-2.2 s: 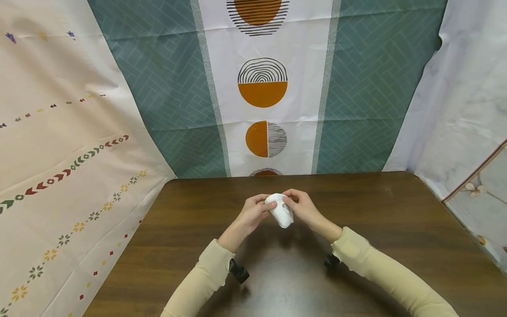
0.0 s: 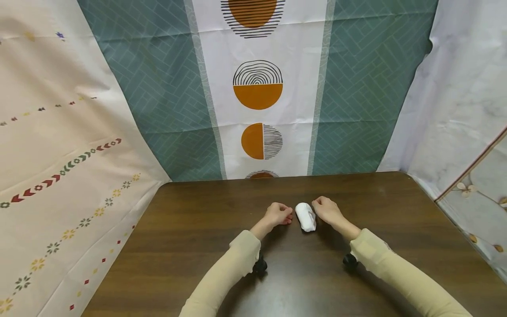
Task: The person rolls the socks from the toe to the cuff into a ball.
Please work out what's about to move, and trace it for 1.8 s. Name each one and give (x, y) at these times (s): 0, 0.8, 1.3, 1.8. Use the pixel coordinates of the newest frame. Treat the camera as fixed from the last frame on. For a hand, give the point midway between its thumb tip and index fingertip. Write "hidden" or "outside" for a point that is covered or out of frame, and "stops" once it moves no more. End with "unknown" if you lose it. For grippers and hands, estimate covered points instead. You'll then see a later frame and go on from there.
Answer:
left hand: (291, 212) (299, 213) stops
right hand: (312, 206) (306, 219) (310, 222) (310, 222)

